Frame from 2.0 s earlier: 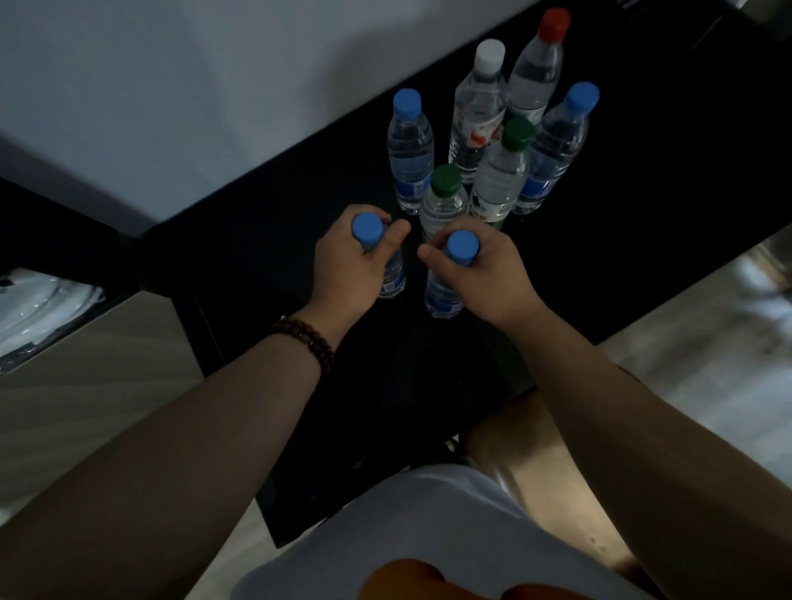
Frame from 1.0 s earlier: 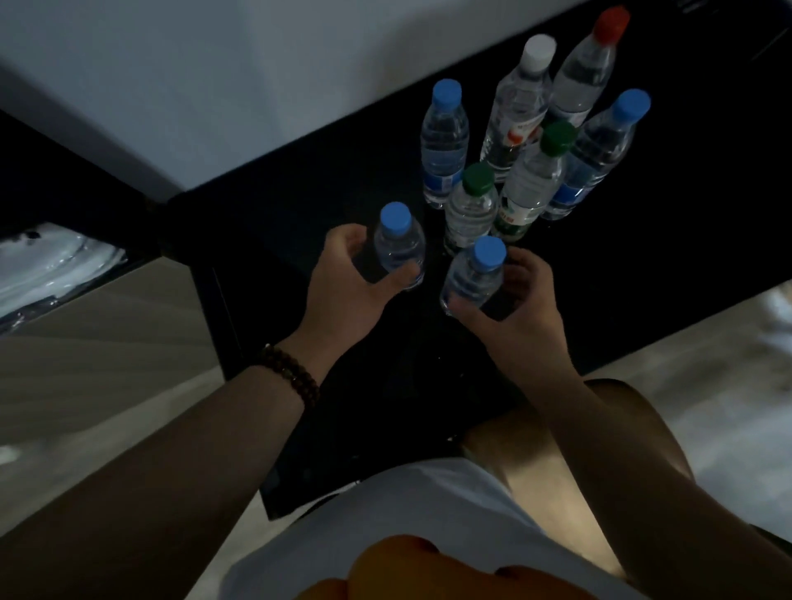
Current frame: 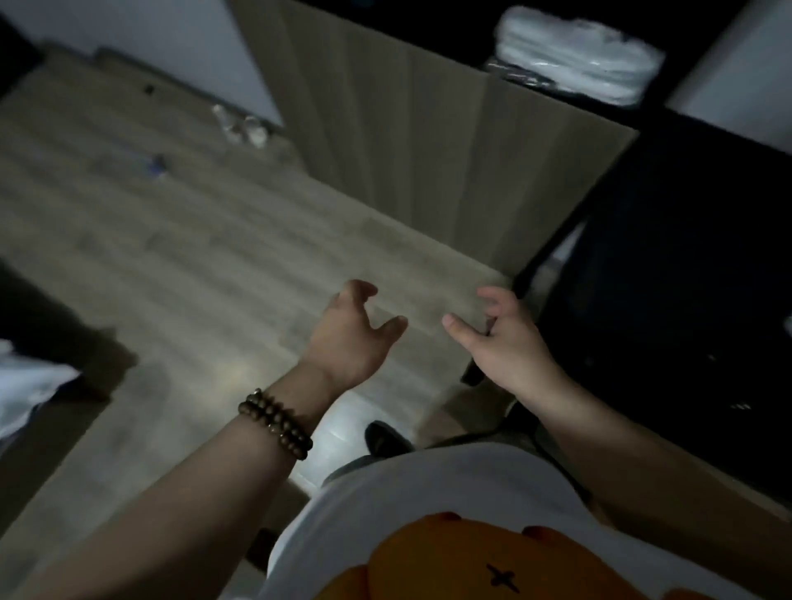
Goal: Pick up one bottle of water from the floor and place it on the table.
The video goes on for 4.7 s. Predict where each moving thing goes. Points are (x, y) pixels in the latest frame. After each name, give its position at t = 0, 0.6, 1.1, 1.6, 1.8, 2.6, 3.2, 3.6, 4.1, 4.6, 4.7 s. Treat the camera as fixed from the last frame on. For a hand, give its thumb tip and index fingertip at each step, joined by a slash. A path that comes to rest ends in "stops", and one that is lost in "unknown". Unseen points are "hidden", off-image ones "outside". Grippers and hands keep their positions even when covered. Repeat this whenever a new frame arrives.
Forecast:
small blue-capped water bottle: (155, 165) (155, 165) (155, 165) (155, 165) (155, 165) (155, 165) (155, 165) (155, 165) (155, 165) (107, 120) (95, 109)
left hand: (406, 314)/(371, 287) (93, 385)/(72, 364) outside outside outside outside outside outside (92, 138)/(96, 140) (128, 143)/(131, 146) (115, 138)/(122, 137)
right hand: (445, 316)/(479, 289) (163, 337)/(176, 304) outside/(17, 212) outside outside outside outside outside (102, 142)/(118, 138) (124, 145)/(130, 147) (117, 141)/(123, 142)

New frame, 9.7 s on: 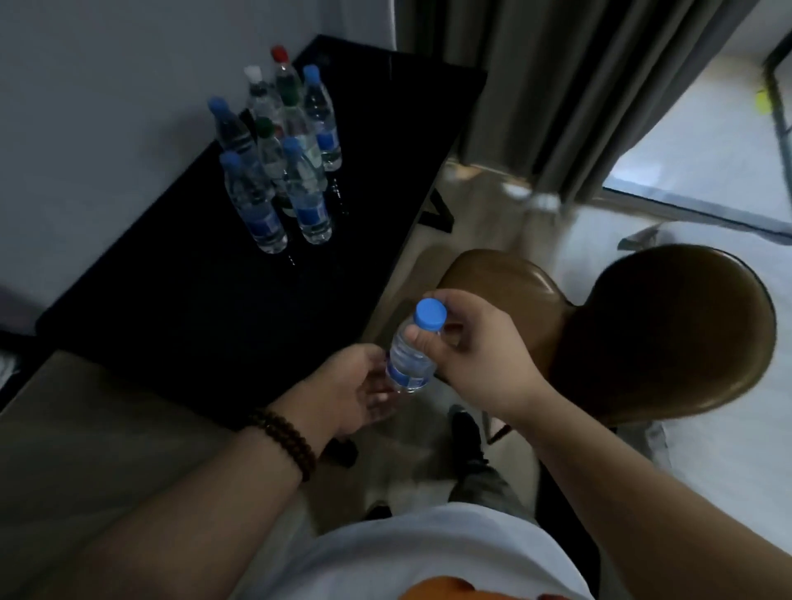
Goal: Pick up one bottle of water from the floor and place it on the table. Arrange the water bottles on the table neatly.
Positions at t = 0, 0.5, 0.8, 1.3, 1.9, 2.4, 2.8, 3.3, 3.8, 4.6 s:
small blue-capped water bottle: (416, 349) (383, 253) (340, 250) (291, 260) (240, 271) (321, 198) (384, 142) (366, 97) (364, 108) (364, 114)
left hand: (388, 357)/(403, 366) (370, 261)/(372, 252) (331, 253)/(324, 235) (272, 272)/(268, 253) (217, 271)/(210, 258) (301, 201)/(300, 193) (368, 138)/(368, 139) (359, 92)/(356, 96) (363, 111)/(357, 105) (367, 122)/(362, 106)
right hand: (409, 328)/(418, 311) (376, 234)/(367, 215) (326, 231)/(315, 214) (268, 246)/(254, 229) (210, 253)/(192, 234) (299, 172)/(294, 159) (371, 115)/(361, 102) (360, 75)/(348, 62) (361, 86)/(349, 77) (366, 71)/(355, 39)

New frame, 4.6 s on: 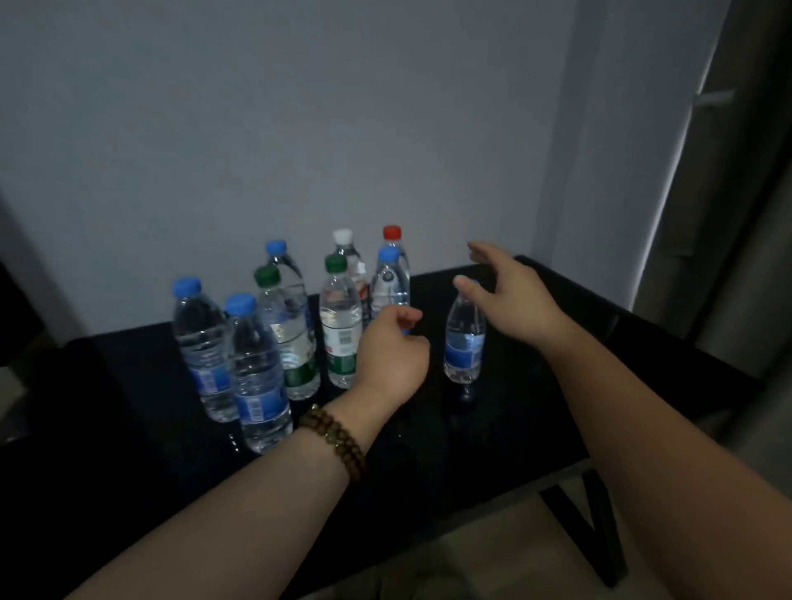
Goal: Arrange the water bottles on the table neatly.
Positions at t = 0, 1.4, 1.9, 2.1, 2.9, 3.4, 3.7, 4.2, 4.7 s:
white-capped water bottle: (350, 266) (350, 266) (350, 266) (350, 266) (350, 266) (350, 266) (350, 266) (363, 278) (408, 248)
red-capped water bottle: (394, 251) (394, 251) (394, 251) (390, 255) (368, 246) (370, 248) (365, 255) stops
left hand: (419, 339)/(421, 315) (341, 208)/(334, 199) (355, 239)/(353, 227) (354, 245)/(355, 233) (353, 246)/(356, 235) (352, 251)/(352, 238) (321, 239)/(318, 229) (291, 238)/(274, 232) (285, 256)/(288, 247)
right hand: (459, 279)/(471, 241) (389, 222)/(386, 207) (383, 240)/(379, 228) (385, 237)/(381, 230) (363, 207)/(367, 208) (359, 216)/(359, 191) (366, 213)/(358, 213) (359, 240)/(361, 229) (398, 216)/(409, 208)

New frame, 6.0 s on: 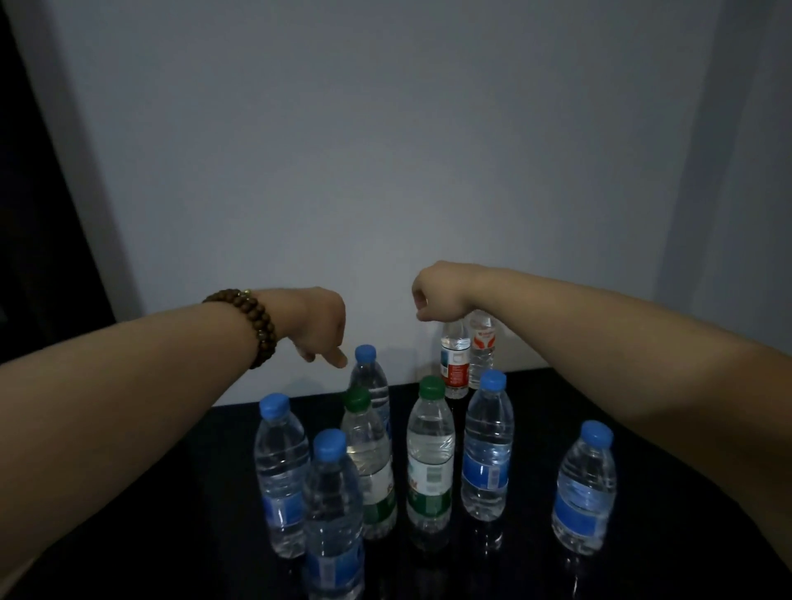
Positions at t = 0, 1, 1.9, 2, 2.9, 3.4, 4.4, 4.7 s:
blue-capped water bottle: (283, 476) (280, 457) (294, 369) (293, 369) (294, 377) stops
blue-capped water bottle: (370, 388) (357, 387) (321, 354) (320, 360) (325, 368) stops
green-capped water bottle: (369, 464) (369, 464) (369, 464) (369, 464) (369, 464) (369, 464) (369, 416) (385, 370)
green-capped water bottle: (431, 456) (431, 456) (431, 456) (431, 456) (431, 456) (431, 456) (422, 415) (424, 365)
left hand: (348, 362)/(331, 345) (282, 391)/(273, 383) (296, 321)/(294, 315) (294, 323)/(292, 315) (272, 329)/(264, 321) (339, 361)/(328, 362) (379, 361)/(370, 352) (386, 332)/(379, 326)
right hand: (423, 310)/(430, 309) (356, 359)/(364, 348) (326, 318)/(323, 309) (327, 319)/(323, 314) (345, 309)/(338, 297) (391, 335)/(400, 326) (424, 364)/(433, 353) (422, 333)/(434, 322)

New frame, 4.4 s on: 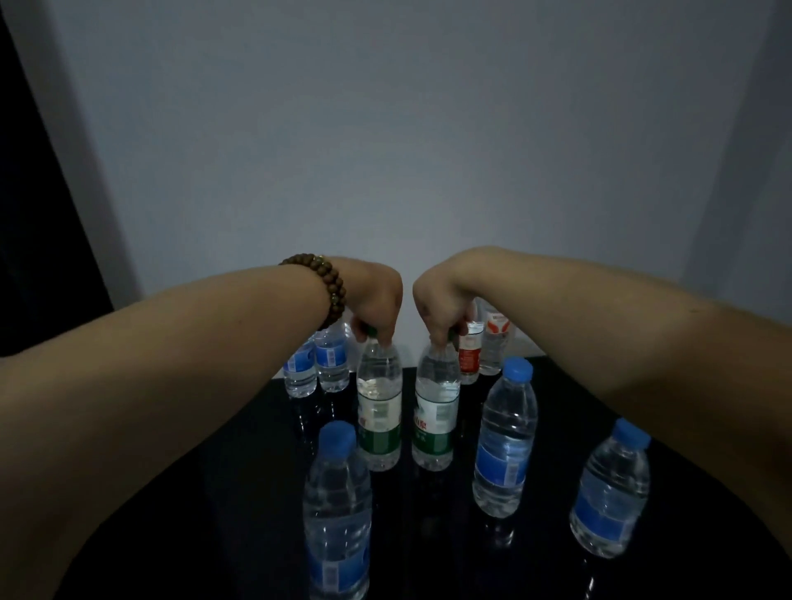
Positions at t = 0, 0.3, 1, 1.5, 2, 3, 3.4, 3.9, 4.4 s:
blue-capped water bottle: (337, 520) (337, 520) (337, 520) (337, 520) (337, 520) (330, 470) (280, 408) (257, 356) (268, 348)
blue-capped water bottle: (505, 439) (505, 439) (505, 439) (505, 439) (505, 439) (466, 428) (387, 395) (371, 341) (365, 339)
green-capped water bottle: (379, 402) (395, 355) (401, 333) stops
green-capped water bottle: (436, 402) (436, 350) (434, 333) stops
left hand: (391, 344)/(381, 333) (397, 312)/(390, 306) (401, 288)/(395, 284) (392, 288)/(379, 268) (404, 369)/(372, 354) (309, 425)/(317, 403) (271, 355)/(267, 343) (254, 308)/(243, 305) (258, 294)/(257, 295)
right hand: (439, 348)/(450, 338) (436, 315)/(449, 303) (437, 294)/(435, 283) (445, 280)/(443, 261) (477, 336)/(490, 320) (471, 373)/(467, 360) (392, 340)/(395, 328) (367, 299)/(371, 291) (363, 293)/(367, 292)

